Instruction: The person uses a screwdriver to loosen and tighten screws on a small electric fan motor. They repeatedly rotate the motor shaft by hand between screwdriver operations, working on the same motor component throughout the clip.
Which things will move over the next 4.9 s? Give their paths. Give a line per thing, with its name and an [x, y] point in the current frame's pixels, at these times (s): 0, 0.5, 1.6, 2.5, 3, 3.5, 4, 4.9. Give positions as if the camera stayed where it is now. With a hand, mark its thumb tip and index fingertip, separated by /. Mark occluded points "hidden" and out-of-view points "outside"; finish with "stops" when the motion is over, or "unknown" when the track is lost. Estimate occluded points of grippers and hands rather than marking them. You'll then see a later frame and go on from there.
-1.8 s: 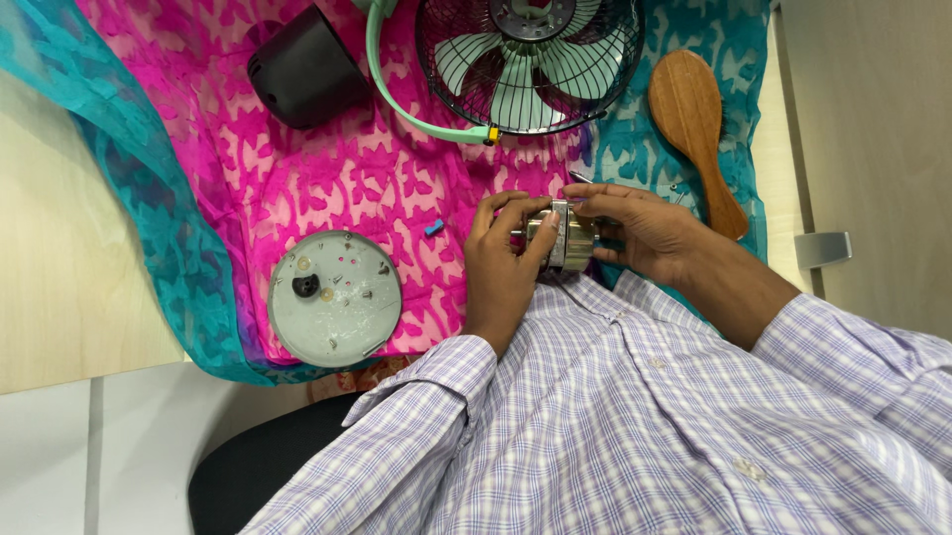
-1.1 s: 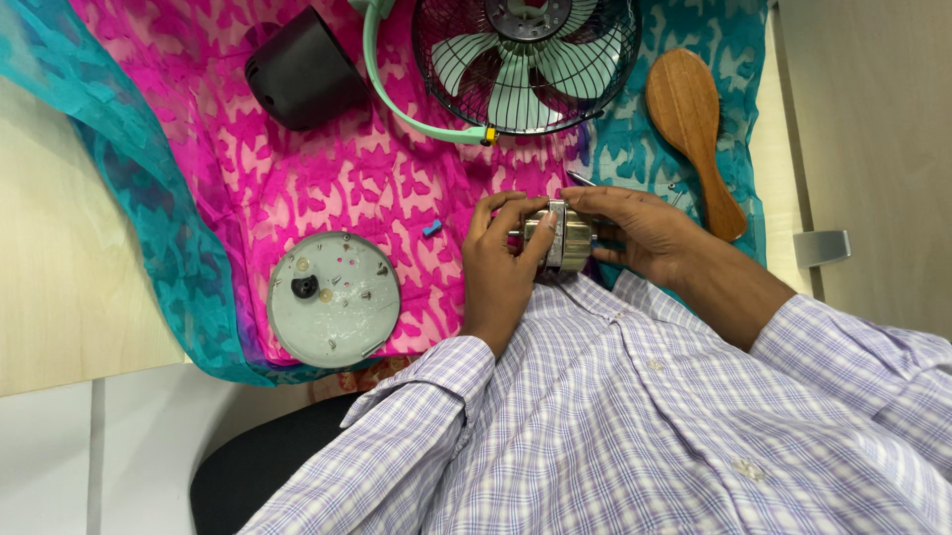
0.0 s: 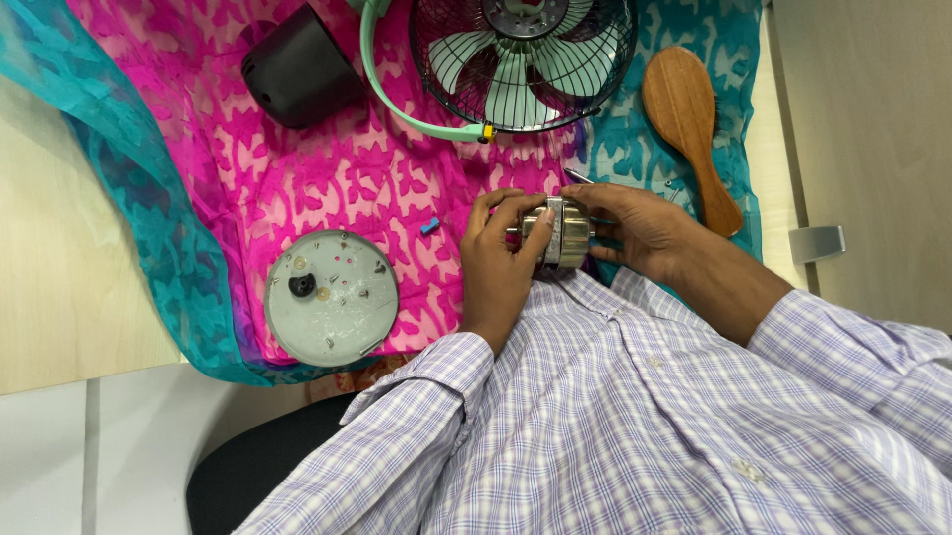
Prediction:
black-handled screwdriver: [579, 175] [579, 175] [579, 175] [579, 175] [579, 175] [579, 175] [579, 175] [638, 205]
left hand: [549, 215]/[542, 199] [548, 215]/[543, 198] [549, 215]/[544, 199] [550, 216]/[545, 200] [550, 217]/[545, 201] [551, 216]/[543, 199] [541, 207]/[536, 196] [530, 213]/[498, 211]
right hand: [575, 191]/[565, 197] [573, 198]/[571, 203] [576, 197]/[572, 200] [578, 201]/[579, 201] [584, 194]/[574, 197] [583, 205]/[578, 202] [581, 218]/[561, 207] [646, 221]/[652, 188]

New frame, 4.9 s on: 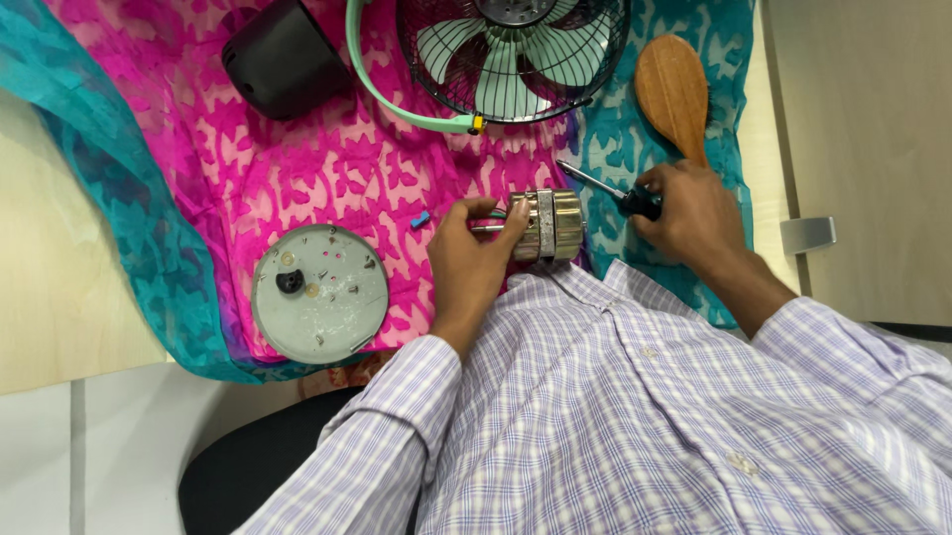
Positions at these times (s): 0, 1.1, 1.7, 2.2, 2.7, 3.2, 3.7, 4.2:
round metal fan motor: [546, 226] [577, 210] stops
black-handled screwdriver: [632, 199] [694, 214] [731, 187] [738, 188] [734, 194] [749, 188] [735, 197] [746, 189]
left hand: [523, 207]/[491, 205] [608, 223]/[565, 171] [587, 259]/[570, 170] stops
right hand: [640, 215]/[647, 181] [695, 244]/[707, 204] [749, 176]/[784, 165] [767, 166]/[793, 161] [765, 176]/[788, 172] [795, 164]/[815, 161] [771, 177]/[788, 173] [793, 166]/[808, 167]

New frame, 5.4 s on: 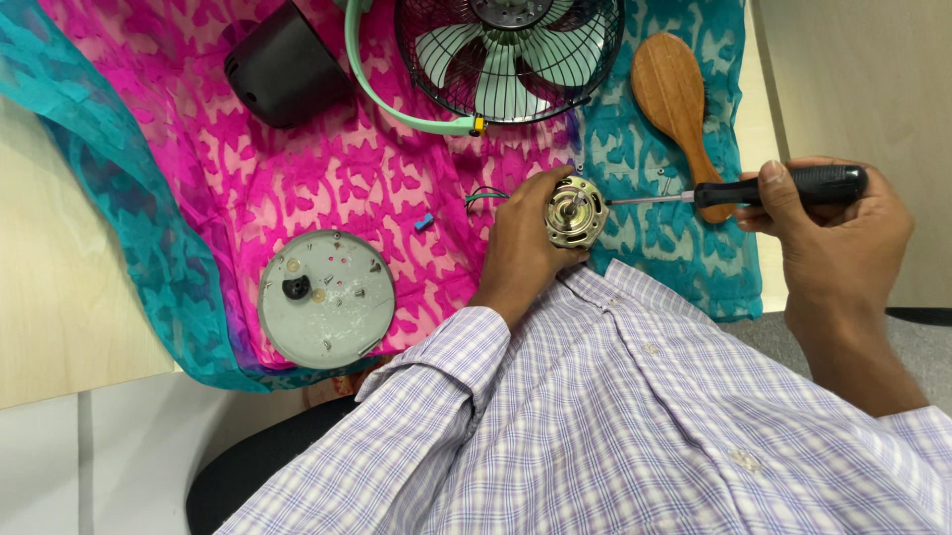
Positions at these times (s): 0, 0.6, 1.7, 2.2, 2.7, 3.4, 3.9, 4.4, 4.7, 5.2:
round metal fan motor: [574, 213] [578, 201] [607, 214] [606, 210] hidden hidden hidden [599, 211] stops
black-handled screwdriver: [735, 192] [720, 179] [731, 172] [718, 172] [700, 149] [680, 137] [701, 136] [740, 124] [773, 110] [799, 120]
left hand: [586, 258]/[568, 167] [590, 255]/[569, 164] [601, 223]/[592, 181] [604, 223]/[594, 185] [629, 227]/[610, 187] [639, 185]/[647, 149] [638, 161]/[655, 140] [610, 181]/[626, 149] [643, 202]/[630, 159] [640, 145]/[625, 147]
right hand: [768, 171]/[785, 168] [742, 158]/[773, 151] [754, 152]/[816, 127] [733, 153]/[796, 120] [686, 142]/[766, 58] [713, 127]/[711, 48] [741, 113]/[738, 55] [815, 83]/[822, 24] [896, 64]/[886, 27] [892, 93]/[911, 51]

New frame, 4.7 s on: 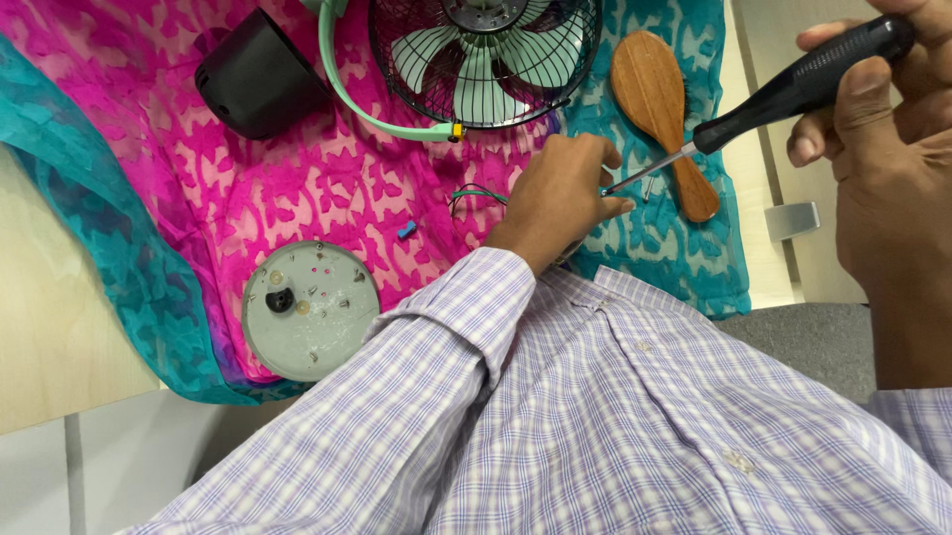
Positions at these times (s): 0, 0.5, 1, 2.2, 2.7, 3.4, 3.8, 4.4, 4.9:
round metal fan motor: [567, 250] [567, 250] [567, 250] [545, 220] [545, 212] stops
black-handled screwdriver: [747, 116] [775, 122] [725, 153] [689, 159] [674, 150] [670, 153] [656, 155] [644, 142] [624, 154]
left hand: [624, 208]/[610, 164] [621, 148]/[606, 150] [534, 158]/[475, 141] [593, 246]/[523, 164] [575, 242]/[535, 159] stops
right hand: [866, 70]/[856, 31] [865, 95]/[884, 52] [795, 119]/[817, 99] [758, 134]/[780, 110] [723, 121]/[746, 91] [713, 122]/[737, 82] [684, 132]/[710, 96] [654, 125]/[685, 79] [653, 152]/[621, 113]

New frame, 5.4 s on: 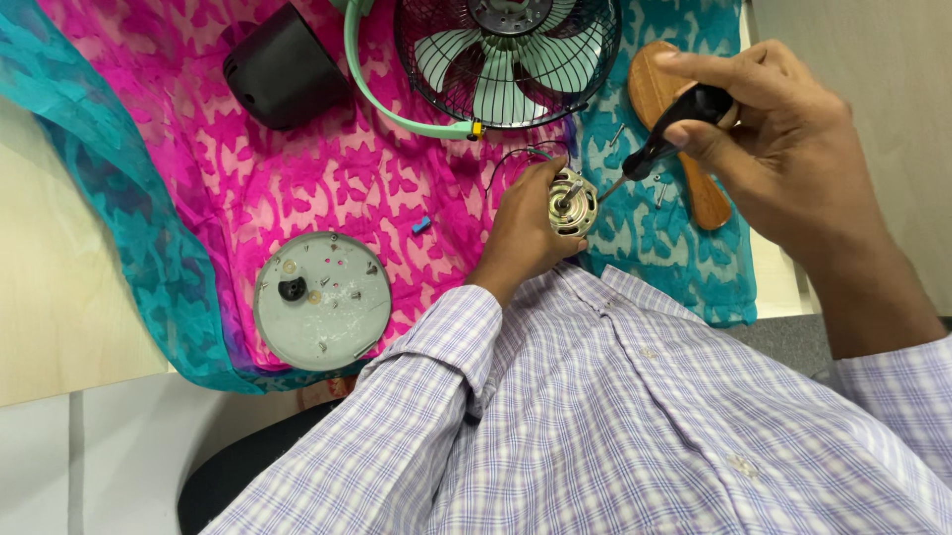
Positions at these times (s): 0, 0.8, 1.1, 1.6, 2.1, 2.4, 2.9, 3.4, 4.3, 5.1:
black-handled screwdriver: [663, 140] [661, 132] [650, 140] [653, 138] [653, 143] [657, 134] [658, 137] [649, 139] [642, 142] [638, 143]
left hand: [584, 246]/[560, 158] [594, 234]/[573, 157] [592, 237]/[571, 158] [595, 238]/[571, 160] [599, 227]/[571, 172] stops
right hand: [672, 136]/[666, 77] [682, 113]/[695, 57] [660, 142]/[664, 84] [663, 137]/[664, 82] [639, 138]/[666, 92] [670, 134]/[679, 81] [675, 133]/[675, 77] [656, 137]/[652, 76] [644, 132]/[631, 91] [641, 140]/[656, 94]

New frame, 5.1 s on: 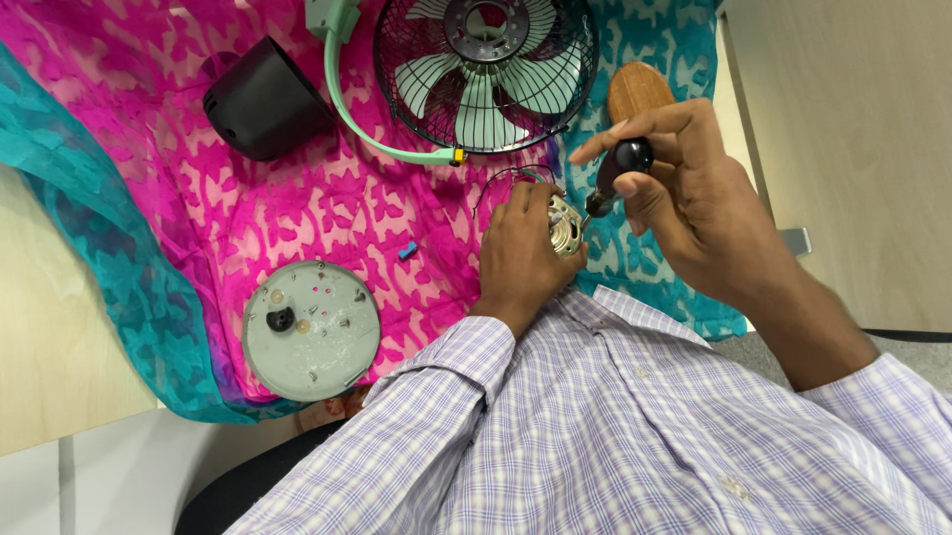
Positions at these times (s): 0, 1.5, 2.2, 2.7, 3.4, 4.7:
black-handled screwdriver: [611, 181] [627, 182] [624, 180] [624, 185] [638, 181] [696, 215]
right hand: [614, 178]/[627, 134] [625, 171]/[612, 145] [637, 184]/[636, 147] [630, 192]/[628, 152] [639, 189]/[647, 127] [762, 217]/[753, 216]

